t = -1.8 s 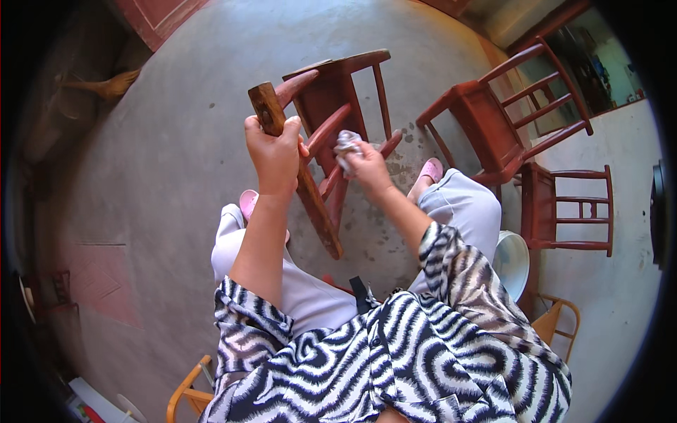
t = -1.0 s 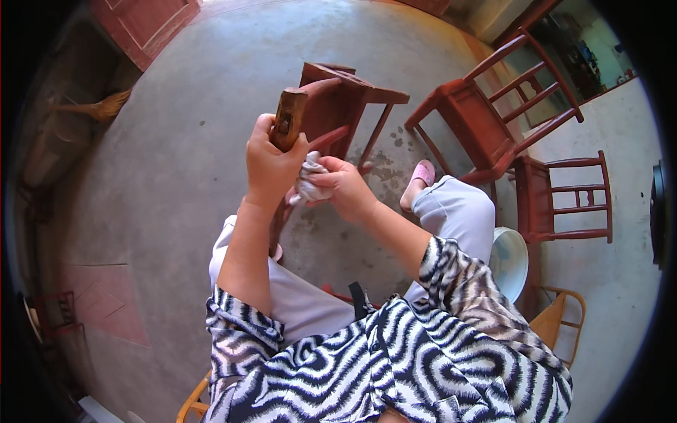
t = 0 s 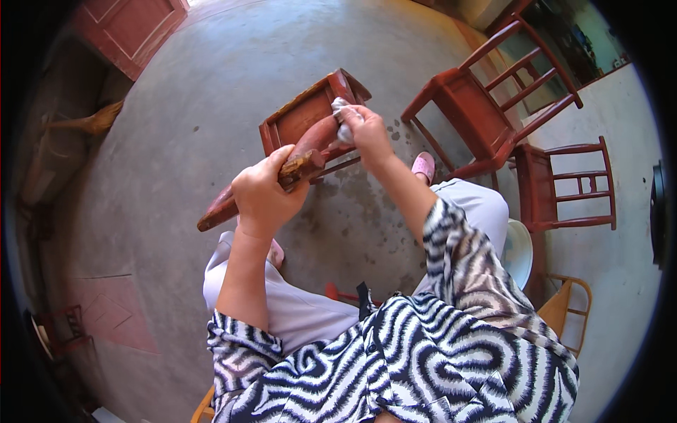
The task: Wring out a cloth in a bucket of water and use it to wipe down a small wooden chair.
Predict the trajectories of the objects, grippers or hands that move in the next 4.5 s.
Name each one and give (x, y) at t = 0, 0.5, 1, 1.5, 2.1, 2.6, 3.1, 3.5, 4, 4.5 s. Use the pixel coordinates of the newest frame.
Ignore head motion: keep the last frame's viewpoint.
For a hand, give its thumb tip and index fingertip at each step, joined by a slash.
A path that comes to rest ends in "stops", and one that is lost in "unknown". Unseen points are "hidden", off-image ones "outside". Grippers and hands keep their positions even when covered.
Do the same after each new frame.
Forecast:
small red wooden chair with worn top rail: (307, 129) (314, 130) (333, 136) (307, 141) (286, 151) stops
white cloth: (343, 119) (355, 125) (378, 162) (331, 203) (351, 187) (331, 157) (311, 172) (331, 138) (339, 172) (336, 161)
left hand: (297, 171)/(295, 146) (308, 178)/(305, 154) (313, 166)/(317, 149) (274, 173)/(287, 134) (200, 173)/(197, 156) (359, 241)/(355, 222) (364, 236)/(356, 221) (372, 236)/(365, 223) (337, 200)/(328, 200) (310, 156)/(313, 152)
right hand: (345, 105)/(338, 108) (358, 106)/(355, 111) (376, 146)/(373, 150) (330, 184)/(325, 187) (356, 173)/(354, 169) (329, 155)/(326, 148) (328, 187)/(314, 180) (344, 138)/(337, 130) (352, 165)/(343, 158) (358, 151)/(351, 145)

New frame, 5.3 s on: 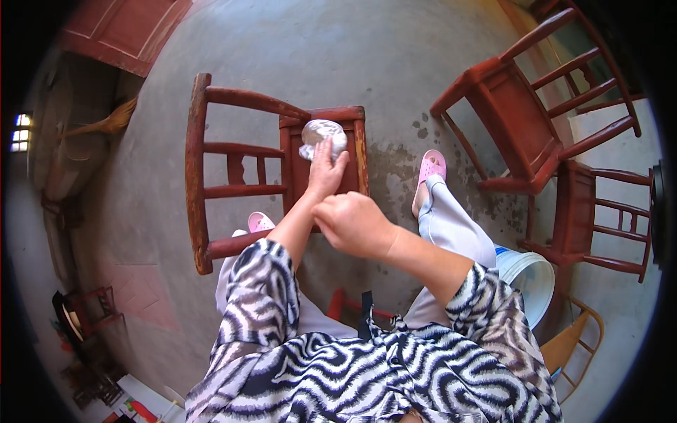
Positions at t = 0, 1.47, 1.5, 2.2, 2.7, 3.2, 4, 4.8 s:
white cloth: (323, 137) (331, 148) (329, 141) (325, 110) (355, 107) (316, 139) (292, 135) (316, 113)
left hand: (342, 153)/(330, 136) (339, 172)/(344, 159) (337, 160)/(340, 145) (333, 134)/(333, 114) (360, 130)/(367, 118) (319, 159)/(322, 146) (305, 156)/(309, 138) (321, 121)/(321, 115)

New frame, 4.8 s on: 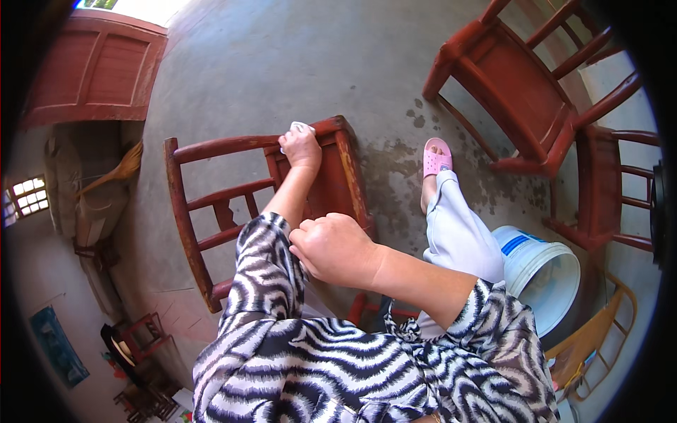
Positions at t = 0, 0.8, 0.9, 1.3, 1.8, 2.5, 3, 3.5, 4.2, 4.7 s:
white cloth: (299, 131) (317, 120) (346, 116) (346, 126) (332, 123) (348, 131) (333, 123) (332, 120) (334, 116) (334, 124)
left hand: (307, 138)/(306, 132) (323, 134)/(326, 119) (347, 133)/(353, 123) (339, 139)/(346, 123) (330, 136)/(334, 125) (344, 141)/(352, 129) (343, 119)/(340, 110) (337, 107)/(336, 101) (337, 108)/(331, 97) (341, 117)/(332, 109)
right hand: (296, 252)/(306, 247) (294, 247)/(304, 242) (296, 244)/(305, 240) (297, 241)/(306, 236) (295, 248)/(306, 244) (299, 251)/(310, 247) (306, 259)/(314, 255) (306, 237)/(318, 237) (302, 220)/(309, 222) (299, 231)/(302, 236)

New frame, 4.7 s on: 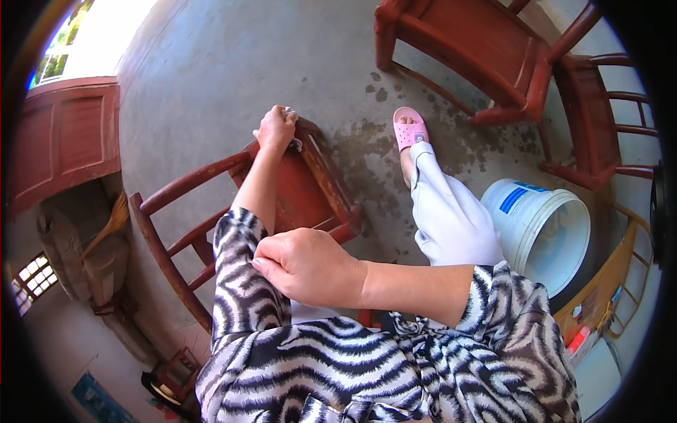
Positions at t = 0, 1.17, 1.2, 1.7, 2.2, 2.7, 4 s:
left hand: (292, 115)/(281, 109) (294, 129)/(289, 109) (293, 132)/(287, 110) (294, 124)/(283, 111) (278, 109)/(272, 105) (289, 116)/(285, 107) (287, 121)/(273, 108)
right hand: (260, 261)/(267, 263) (253, 231)/(263, 242) (253, 231)/(263, 242) (254, 247)/(261, 256) (251, 237)/(258, 249) (254, 232)/(259, 251) (246, 252)/(253, 255)

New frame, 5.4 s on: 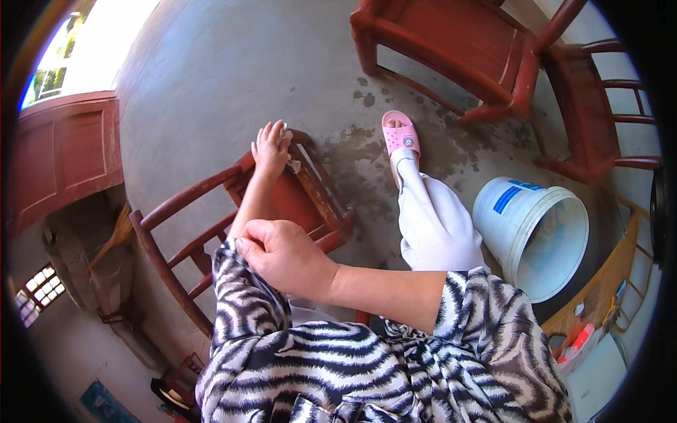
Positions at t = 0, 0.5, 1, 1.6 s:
white cloth: (288, 145) (300, 183) (303, 164) (336, 216)
left hand: (285, 140)/(279, 122) (301, 187)/(288, 170) (304, 169)/(299, 159) (335, 223)/(337, 216)
right hand: (241, 239)/(249, 246) (231, 261)/(237, 263) (232, 263)/(240, 266) (244, 284)/(254, 281)

